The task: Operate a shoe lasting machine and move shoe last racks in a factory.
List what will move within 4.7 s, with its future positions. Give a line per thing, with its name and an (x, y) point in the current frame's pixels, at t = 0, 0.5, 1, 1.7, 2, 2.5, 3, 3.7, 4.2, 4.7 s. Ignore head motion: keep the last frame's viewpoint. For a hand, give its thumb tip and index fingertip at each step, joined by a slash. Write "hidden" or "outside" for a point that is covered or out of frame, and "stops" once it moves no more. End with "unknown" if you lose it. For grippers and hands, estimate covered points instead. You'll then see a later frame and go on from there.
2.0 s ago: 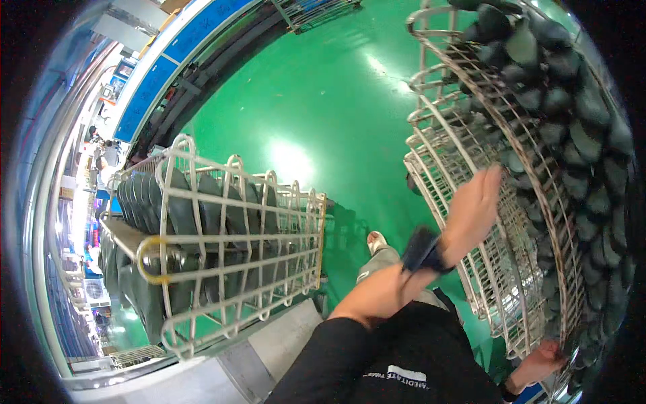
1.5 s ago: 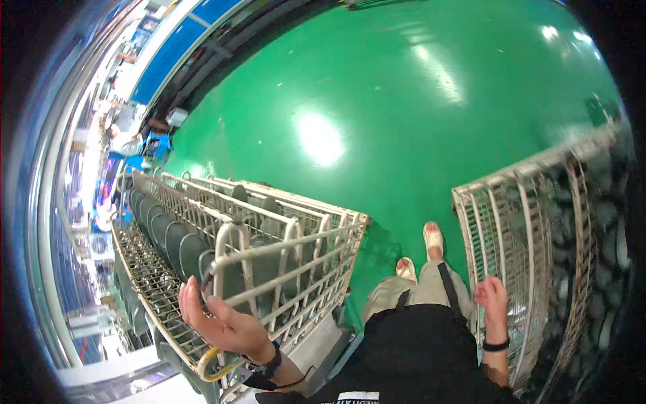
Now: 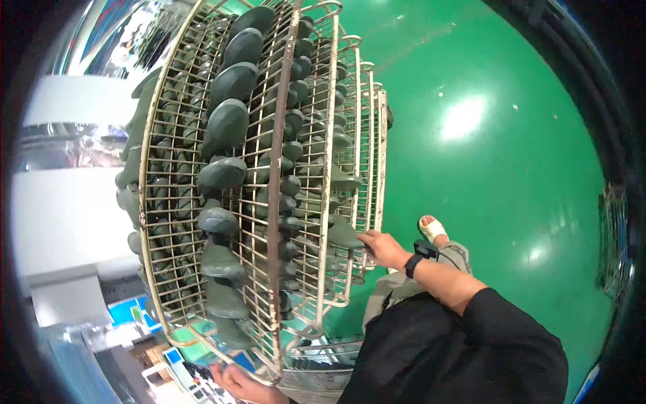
green plastic shoe last: (343, 232) (361, 246) (359, 242) (339, 264) (347, 279) (346, 274) (339, 282) (348, 279) stops
left hand: (230, 373)/(226, 367) (235, 378)/(221, 370) (235, 379)/(233, 373) (239, 374)/(236, 370) (255, 373)/(237, 373) (379, 392)/(381, 385) (376, 401)/(376, 396) outside outside outside
right hand: (363, 249)/(358, 236) (404, 271)/(388, 258) (400, 269)/(386, 255) (362, 280)/(356, 262) (365, 271)/(355, 247) (373, 252)/(364, 238) (358, 257)/(347, 239) (392, 367)/(389, 365) (374, 379)/(371, 377) (388, 347)/(392, 344)

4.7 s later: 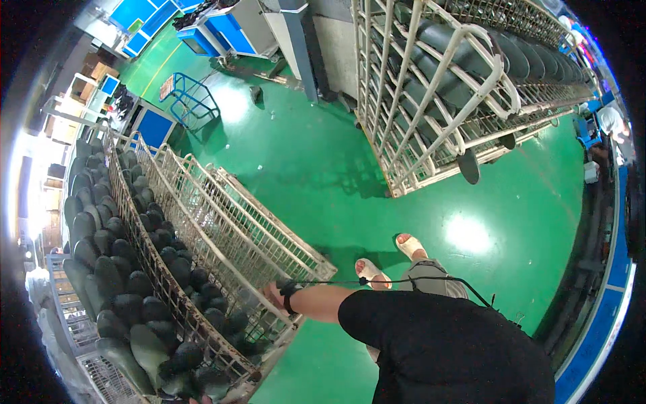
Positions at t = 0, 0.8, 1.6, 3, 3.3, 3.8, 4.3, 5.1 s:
cream wire rack packed with dark green shoe lasts: (182, 268) (182, 268) (182, 268) (190, 273) (202, 284) (231, 332) (260, 359) (263, 374)
pair of green shoe lasts: (248, 297) (428, 231) hidden hidden hidden hidden hidden hidden
left hand: outside/(201, 398) outside outside outside outside outside outside outside
right hand: (321, 266)/(324, 267) (438, 243)/(449, 241) (431, 175)/(430, 179) (227, 294)/(233, 290) (272, 344)/(268, 333) (383, 403)/(384, 400) outside outside

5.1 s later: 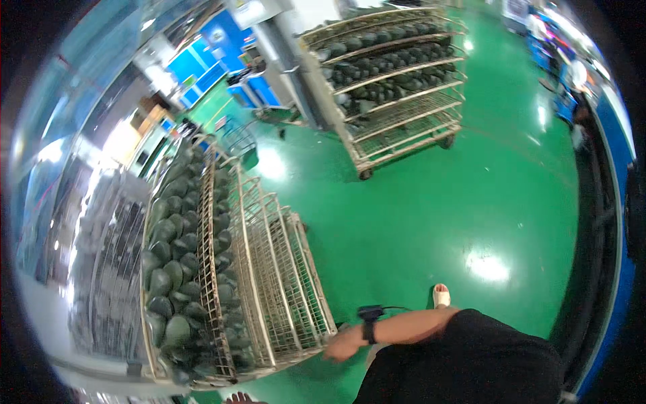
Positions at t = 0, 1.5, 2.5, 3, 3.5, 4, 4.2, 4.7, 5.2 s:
cream wire rack with yellow loop, holding green shoe lasts: (389, 86) (389, 86) (388, 75) (369, 91) (371, 77) (380, 76) (384, 79) (382, 88) (379, 90)
left hand: (222, 403)/(222, 399) (441, 102)/(442, 106) (474, 45)/(471, 46) (472, 31)/(462, 32) (459, 35)/(456, 33) (468, 36)/(466, 38) (471, 35)/(470, 41) (476, 46)/(477, 54) (476, 50)/(476, 53)
right hand: (335, 358)/(335, 354) (526, 158)/(525, 160) (463, 43)/(461, 45) (406, 16)/(401, 19) (407, 20)/(402, 25) (418, 24)/(414, 26) (419, 27)/(415, 30) (438, 35)/(434, 37) (447, 41)/(444, 43)

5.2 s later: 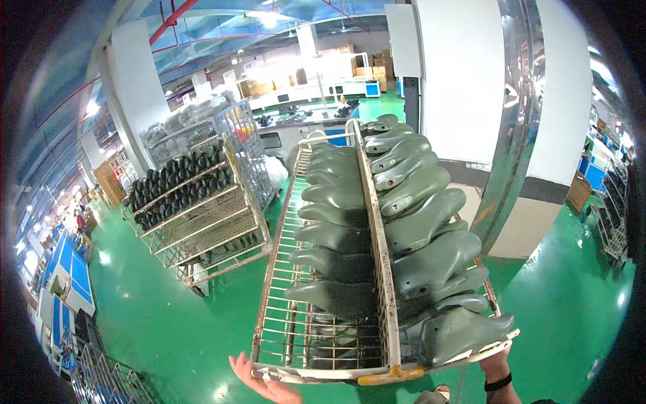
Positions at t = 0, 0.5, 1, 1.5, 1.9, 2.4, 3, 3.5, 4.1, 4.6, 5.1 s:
cream wire rack with yellow loop, holding green shoe lasts: (373, 258) (362, 264) (345, 257) (354, 234) (356, 225) (370, 234) (400, 226) (399, 224) (388, 194) (382, 179) (349, 181)
left hand: (271, 375)/(246, 362) (232, 349)/(213, 335) (209, 263)/(200, 253) (214, 244)/(211, 250) (216, 244)/(214, 253) (228, 260)/(227, 262) (247, 329)/(251, 343) (280, 268)/(275, 277) (306, 217)/(301, 223) (270, 188)/(268, 192) (252, 154)/(253, 152)
right hand: (501, 329)/(493, 323) (486, 375)/(482, 369) (403, 351)/(400, 343) (418, 346)/(410, 339) (429, 355)/(433, 336) (451, 341)/(463, 329) (523, 339)/(520, 328) (514, 290)/(511, 283) (515, 251)/(507, 249) (462, 257)/(466, 251) (349, 245)/(363, 239)

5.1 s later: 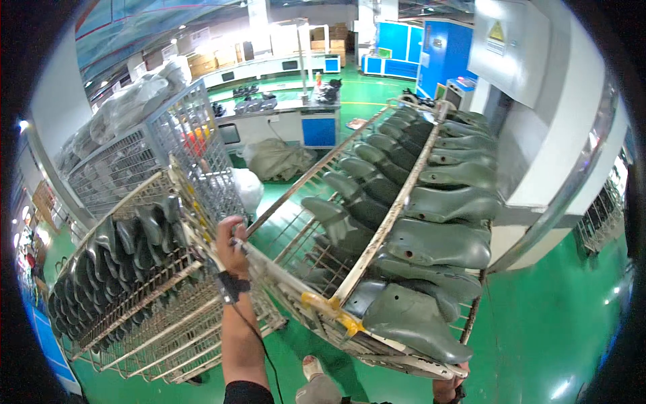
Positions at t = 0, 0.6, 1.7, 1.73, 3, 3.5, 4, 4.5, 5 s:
cream wire rack with yellow loop, holding green shoe lasts: (384, 237) (361, 181) (361, 151) (359, 151) (374, 160) (352, 122) (341, 97) (349, 108) (355, 125)
left hand: (240, 227)/(238, 220) (302, 284)/(285, 264) (237, 139)/(238, 139) (237, 137)/(238, 137) (273, 105)/(280, 105) (288, 91)/(289, 94) (319, 80)/(324, 80) (330, 77)/(330, 83) (325, 83)/(328, 86)
right hand: (443, 373)/(449, 353) (306, 315)/(306, 304) (446, 184)/(446, 184) (439, 182)/(440, 183) (375, 161)/(386, 164) (307, 131)/(310, 139) (290, 105)/(287, 111) (263, 109)/(266, 116) (260, 115)/(255, 122)

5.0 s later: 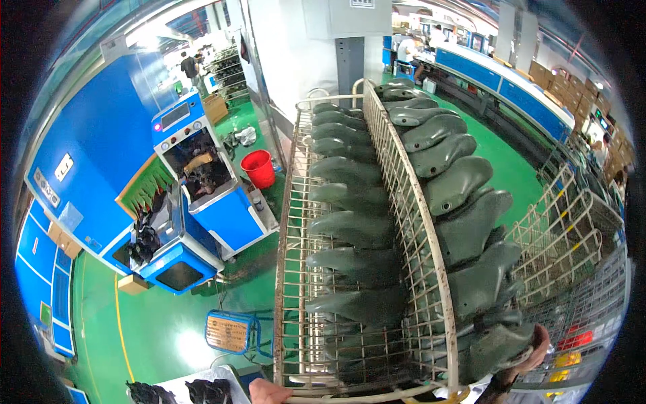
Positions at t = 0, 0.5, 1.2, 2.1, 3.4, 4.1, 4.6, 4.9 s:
cream wire rack with yellow loop, holding green shoe lasts: (394, 247) (402, 228) (388, 231) (401, 225) stops
green plastic shoe last: hidden hidden hidden hidden (330, 192) (314, 236) (341, 229) (335, 232)
left hand: (294, 399)/(291, 390) (309, 374)/(316, 371) (312, 383)/(320, 373) (210, 316)/(218, 320) (203, 225)/(205, 233) (208, 225)/(210, 232) (215, 239)/(215, 248) (210, 235)/(209, 243)
right hand: (534, 339)/(540, 328) (544, 298)/(539, 288) (501, 312)/(509, 289) (320, 342)/(323, 336) (322, 177)/(322, 184) (305, 239)/(319, 241) (345, 228)/(351, 236) (338, 230)/(348, 237)

